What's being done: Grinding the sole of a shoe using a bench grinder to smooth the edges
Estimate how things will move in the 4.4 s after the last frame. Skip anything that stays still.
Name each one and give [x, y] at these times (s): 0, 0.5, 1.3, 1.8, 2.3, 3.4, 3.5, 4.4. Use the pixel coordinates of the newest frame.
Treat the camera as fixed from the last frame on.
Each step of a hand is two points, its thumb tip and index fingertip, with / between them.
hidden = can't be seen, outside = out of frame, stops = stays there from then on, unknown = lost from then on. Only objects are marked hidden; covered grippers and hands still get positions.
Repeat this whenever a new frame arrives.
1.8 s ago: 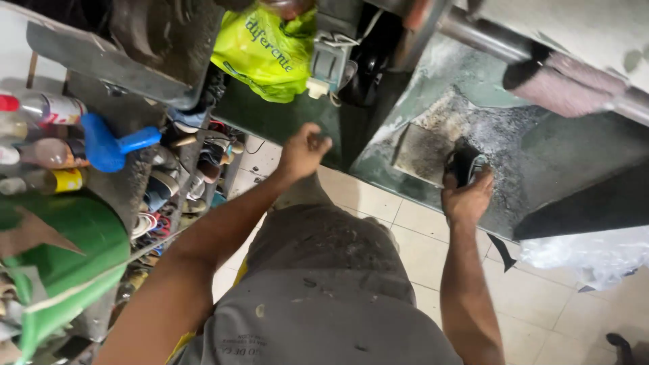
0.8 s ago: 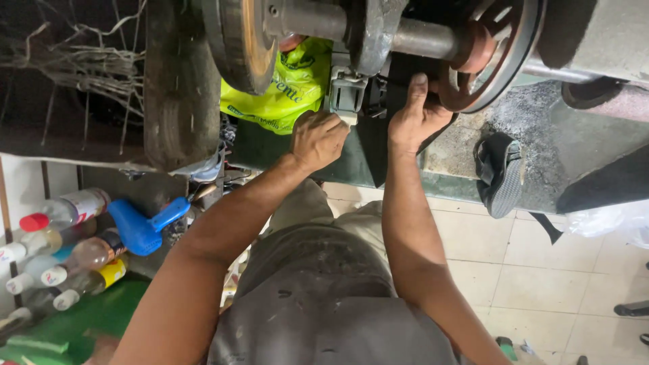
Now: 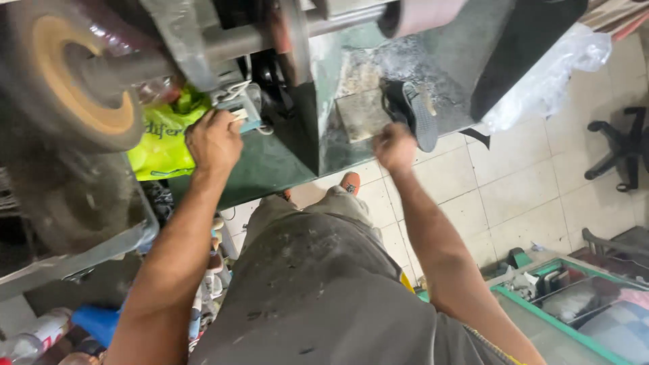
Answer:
black strapped sandal shoe: [412, 112] [410, 103] [468, 147] [465, 121] [506, 70] [517, 61] [509, 63] [529, 17]
left hand: [235, 123]/[230, 124] [382, 167]/[373, 149] [466, 140]/[453, 111] [460, 102]/[448, 92] [484, 87]/[463, 81] [553, 57]/[528, 38] [502, 107]/[527, 23] [528, 4]/outside
right hand: [377, 137]/[382, 130] [410, 132]/[428, 115] [493, 134]/[498, 118] [487, 150]/[495, 103] [528, 97]/[535, 54] [540, 50]/[534, 34] [543, 47]/[537, 32] [584, 4]/outside

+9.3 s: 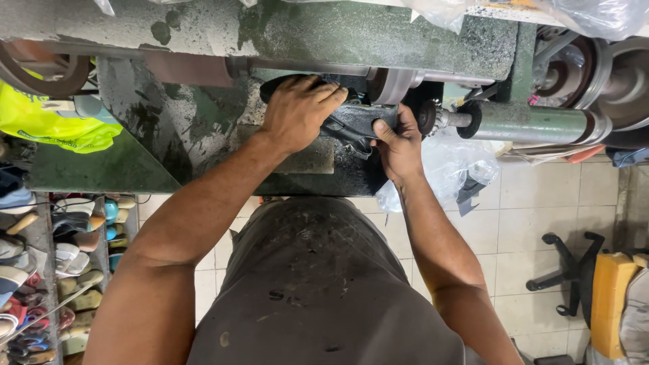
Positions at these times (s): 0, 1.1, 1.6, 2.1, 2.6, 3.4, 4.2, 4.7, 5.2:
left hand: [328, 100]/[343, 92] [329, 107]/[344, 97] [328, 99]/[342, 94] [330, 106]/[344, 98] [334, 114]/[346, 100] [332, 106]/[345, 95] [327, 100]/[344, 90] [331, 105]/[344, 97] [333, 108]/[344, 98]

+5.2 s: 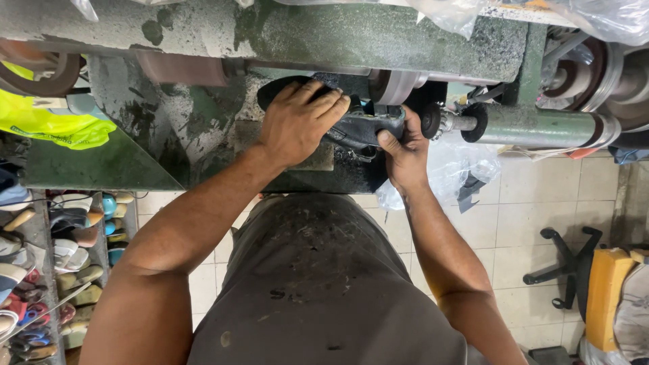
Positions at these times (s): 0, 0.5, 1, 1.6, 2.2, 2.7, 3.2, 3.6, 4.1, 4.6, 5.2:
black strapped sandal shoe: [342, 120] [340, 114] [338, 112] [341, 117] [340, 118] [339, 113] [338, 112] [338, 122] [337, 117] [334, 117] [335, 141]
left hand: [333, 111]/[345, 99] [330, 103]/[342, 96] [328, 98]/[341, 94] [332, 105]/[345, 98] [331, 107]/[344, 98] [330, 102]/[343, 93] [330, 98]/[342, 93] [326, 112]/[341, 102] [323, 104]/[341, 95] [318, 103]/[335, 100] [316, 136]/[363, 123]
right hand: [383, 130]/[394, 108] [378, 123]/[388, 104] [375, 117]/[382, 102] [380, 126]/[391, 108] [380, 128]/[390, 108] [376, 122]/[387, 105] [375, 121]/[385, 104] [374, 136]/[388, 112] [376, 129]/[386, 109] [375, 128]/[383, 111] [365, 145]/[379, 122]

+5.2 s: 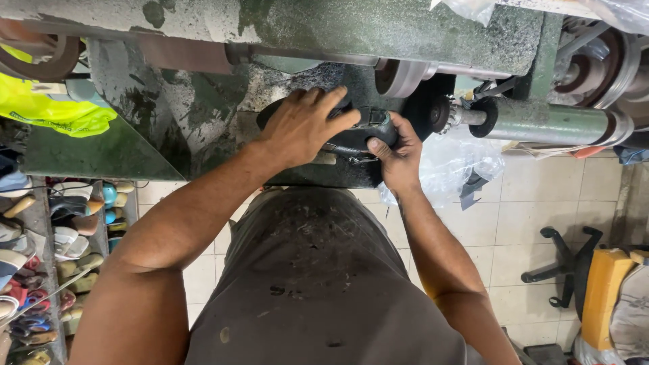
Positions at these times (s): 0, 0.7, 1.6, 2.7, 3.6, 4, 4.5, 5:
black strapped sandal shoe: [340, 132] [344, 111] [343, 101] [344, 104] [335, 103] [333, 102] [334, 101] [343, 102]
left hand: [321, 127]/[369, 114] [334, 98]/[355, 89] [333, 88]/[351, 79] [339, 91]/[355, 83] [326, 88]/[341, 82] [320, 87]/[339, 81] [317, 87]/[343, 77] [331, 92]/[356, 74]
right hand: [370, 137]/[386, 114] [388, 121]/[396, 101] [386, 110]/[392, 96] [388, 113]/[396, 97] [378, 111]/[383, 98] [377, 110]/[383, 97] [379, 109]/[383, 100] [387, 111]/[394, 94]

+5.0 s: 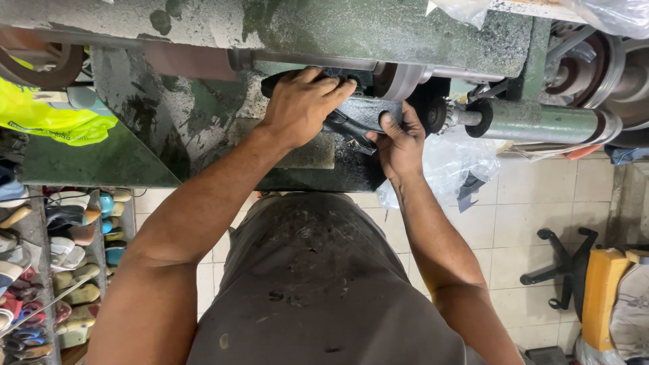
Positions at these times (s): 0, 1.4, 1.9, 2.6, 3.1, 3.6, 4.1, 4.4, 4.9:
black strapped sandal shoe: [341, 107] [334, 111] [339, 112] [342, 111] [326, 109] [328, 112] [325, 108] [325, 106] [328, 112]
left hand: [329, 98]/[353, 80] [316, 104]/[345, 87] [328, 102]/[351, 87] [329, 102]/[353, 86] [311, 98]/[333, 83] [315, 102]/[336, 89] [304, 98]/[332, 83] [304, 95]/[332, 80] [312, 99]/[338, 89]
right hand: [383, 115]/[390, 99] [377, 125]/[386, 103] [382, 125]/[391, 105] [385, 125]/[394, 103] [369, 118]/[376, 102] [372, 125]/[381, 102] [368, 115]/[373, 104] [367, 112]/[374, 108] [371, 122]/[379, 104]

